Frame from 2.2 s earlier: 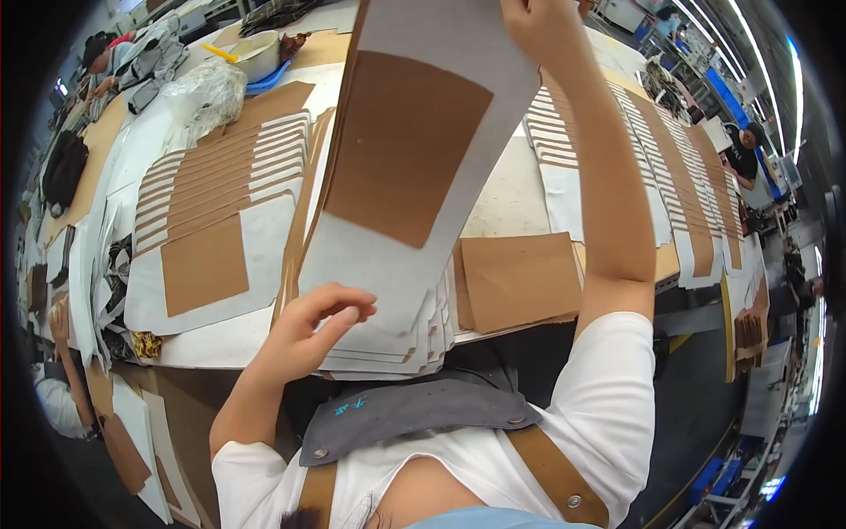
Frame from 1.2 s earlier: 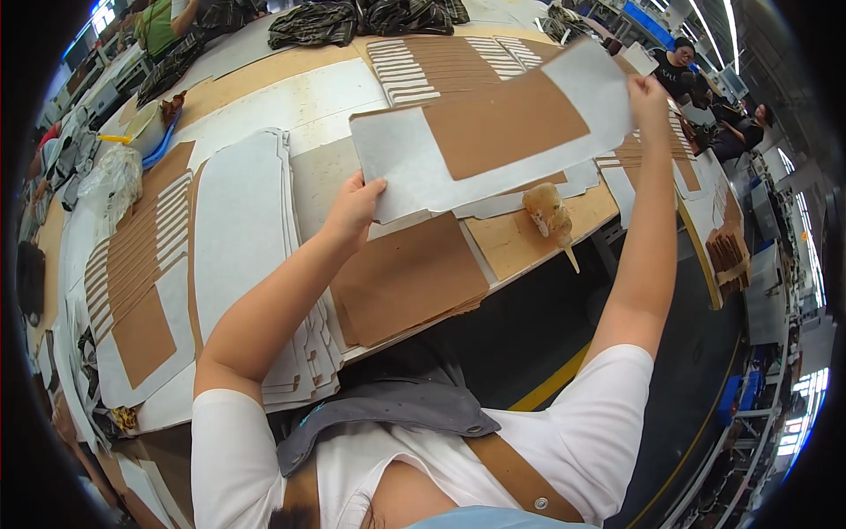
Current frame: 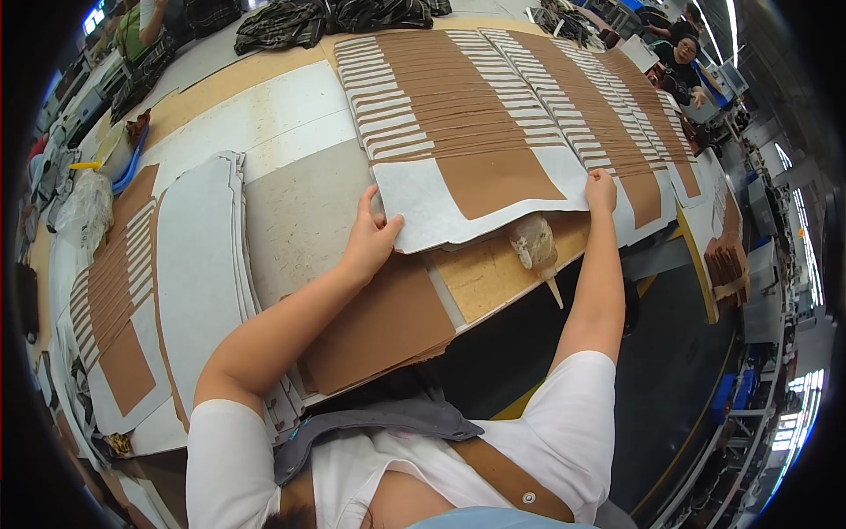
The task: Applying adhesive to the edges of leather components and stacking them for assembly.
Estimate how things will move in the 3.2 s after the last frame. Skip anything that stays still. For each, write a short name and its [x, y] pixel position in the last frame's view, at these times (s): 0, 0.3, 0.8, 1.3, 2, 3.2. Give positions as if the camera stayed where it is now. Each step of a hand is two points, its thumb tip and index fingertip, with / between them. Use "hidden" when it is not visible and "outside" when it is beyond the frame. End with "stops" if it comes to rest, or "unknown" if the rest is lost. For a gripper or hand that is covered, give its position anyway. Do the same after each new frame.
glue squeeze bottle: [534, 246] [534, 246] [533, 236] [570, 276] [562, 248] [562, 269]
stack of brown leather pieces: [378, 324] [378, 324] [378, 324] [378, 324] [376, 322] [327, 290]
left hand: [399, 217]/[378, 191] [401, 219]/[386, 193] [411, 217]/[396, 196] [410, 221]/[398, 200] [350, 297]/[336, 262] [315, 253]/[314, 235]
right hand: [590, 176]/[589, 173] [596, 165]/[601, 168] [520, 247]/[554, 210] [576, 268]/[575, 255] [593, 248]/[556, 232] [598, 265]/[560, 248]

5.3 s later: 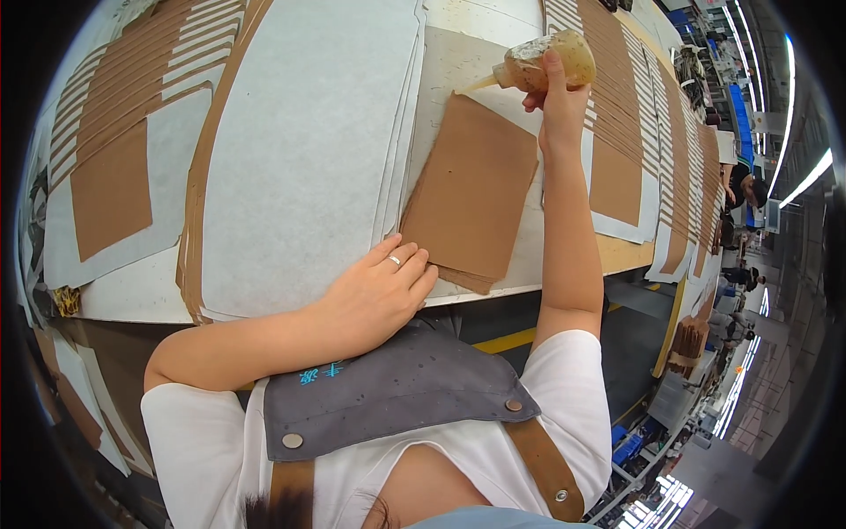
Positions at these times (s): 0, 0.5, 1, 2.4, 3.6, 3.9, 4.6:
glue squeeze bottle: [545, 63] [542, 64] [531, 86] [630, 163] outside outside outside
left hand: [412, 299]/[429, 265] [414, 301]/[428, 268] [416, 301]/[429, 269] [201, 133]/[212, 114] [242, 147]/[244, 135] stops
right hand: [552, 51]/[553, 58] [547, 50]/[547, 56] [537, 71]/[536, 78] [670, 164]/[614, 129] outside outside outside

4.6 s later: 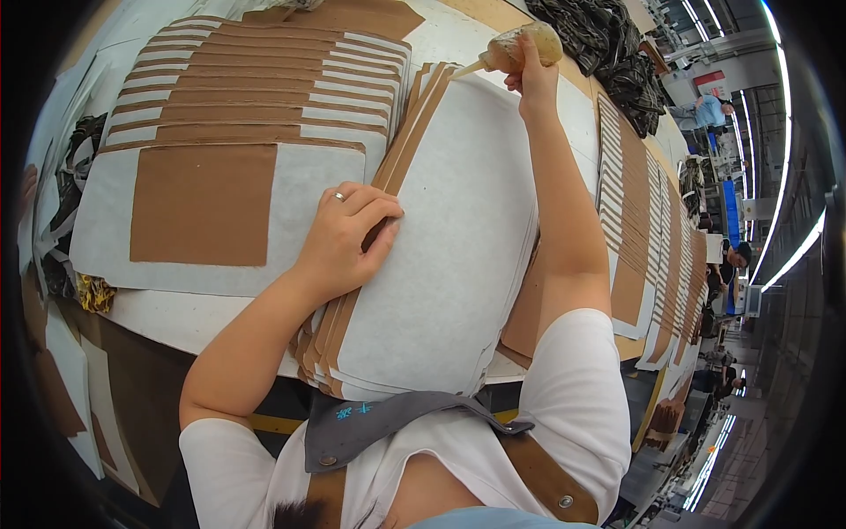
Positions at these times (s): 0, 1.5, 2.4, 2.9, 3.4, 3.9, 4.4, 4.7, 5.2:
glue squeeze bottle: [522, 49] [503, 83] [531, 68] [510, 82] [490, 107] [473, 145] [448, 187] [435, 217] [427, 281]
left hand: [388, 227]/[395, 217] [363, 198]/[378, 187] [363, 197]/[379, 183] [363, 195]/[378, 182] [362, 195]/[377, 179] [363, 192]/[378, 175] [364, 190]/[382, 173] [368, 188]/[385, 169] [372, 185]/[389, 167]
right hand: [525, 33]/[517, 49] [509, 67]/[499, 79] [531, 55]/[540, 64] [510, 68]/[512, 75] [493, 90]/[487, 100] [476, 131]/[475, 134] [440, 184]/[461, 162] [424, 221]/[447, 188] [411, 308]/[442, 248]

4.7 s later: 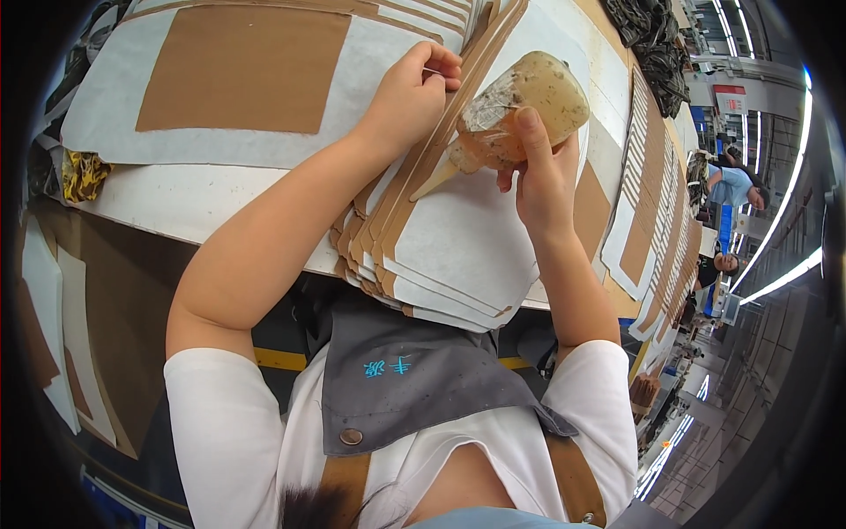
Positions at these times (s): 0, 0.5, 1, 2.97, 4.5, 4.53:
glue squeeze bottle: [521, 112] [499, 176] [632, 117] [603, 14] [561, 90] [560, 94]
left hand: [438, 80]/[458, 66] [443, 79]/[463, 66] [442, 77]/[463, 64] [424, 90]/[438, 79] [433, 82]/[449, 68] [433, 82]/[450, 68]
right hand: [523, 107]/[528, 93] [500, 191]/[519, 146] [598, 123]/[647, 108] [600, 2]/[585, 10] [558, 82]/[544, 78] [556, 87]/[542, 82]

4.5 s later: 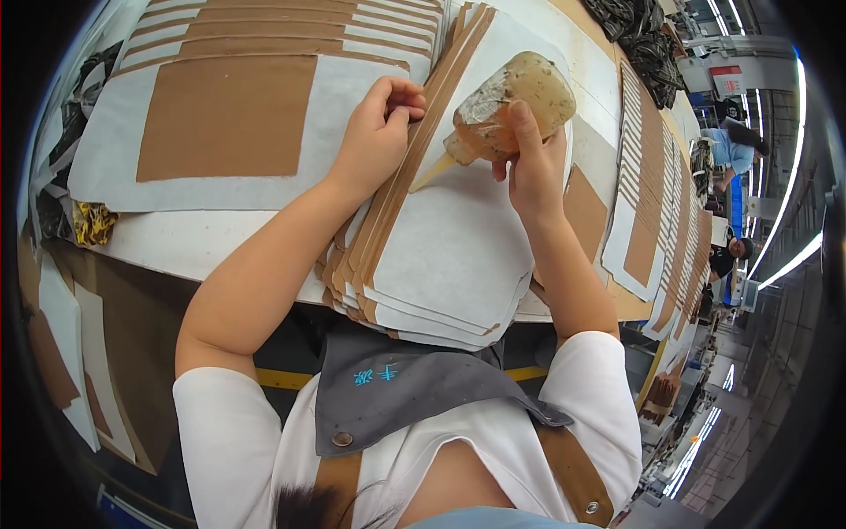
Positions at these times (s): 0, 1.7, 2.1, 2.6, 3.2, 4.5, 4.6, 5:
glue squeeze bottle: [513, 110] [690, 290] [616, 290] [632, 306] stops
single brown leather piece: [584, 214] [584, 214] [584, 214] [579, 233] [584, 230] [692, 173] [695, 165] [718, 166]
left hand: [405, 109]/[420, 92] [337, 54]/[349, 38] [336, 60]/[354, 34] [527, 243]/[544, 233] [540, 288]/[551, 278] [571, 250]/[572, 226] [566, 246]/[563, 223] [584, 257]/[575, 226]
right hand: [520, 99]/[511, 94] [710, 307]/[703, 282] [608, 286]/[627, 281] [530, 261]/[537, 245] [558, 252]/[556, 245] [762, 162]/[759, 149] [764, 155]/[762, 143] [782, 162]/[776, 142]

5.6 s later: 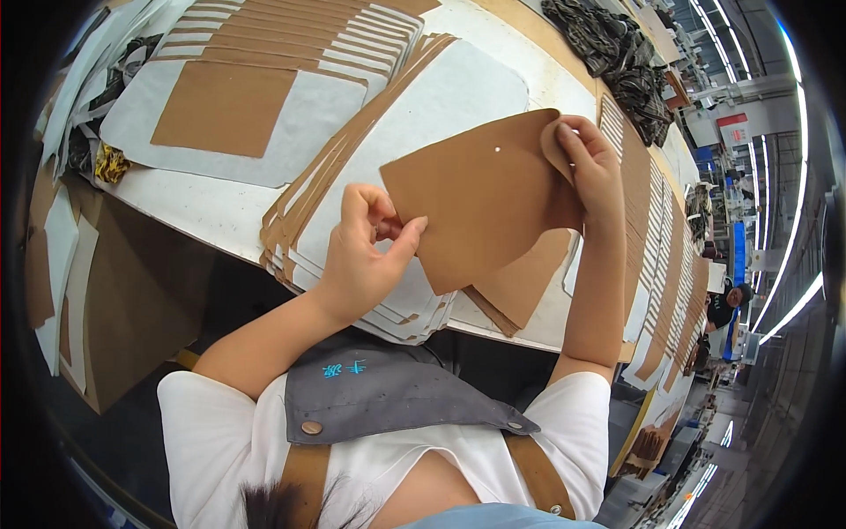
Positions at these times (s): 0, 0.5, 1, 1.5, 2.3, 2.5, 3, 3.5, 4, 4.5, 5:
single brown leather piece: [481, 196] [441, 154] [430, 148] [428, 148] [432, 148] [435, 149] [433, 150] [423, 144] [423, 143] [422, 145] [425, 150]
left hand: [418, 223]/[398, 210] [407, 207]/[411, 177] [405, 213]/[401, 174] [405, 213]/[400, 176] [409, 218]/[406, 179] [411, 218]/[407, 179] [411, 219]/[407, 179] [405, 210]/[398, 179] [399, 241]/[402, 224] [403, 230]/[406, 186] [411, 235]/[411, 190]
right hand: [562, 126]/[550, 121] [462, 75]/[455, 81] [457, 94]/[458, 82] [452, 97]/[457, 75] [456, 97]/[462, 74] [468, 97]/[475, 77] [470, 101]/[461, 82] [444, 127]/[433, 112] [431, 162]/[413, 147] [428, 135]/[420, 115] [442, 89]/[448, 70]

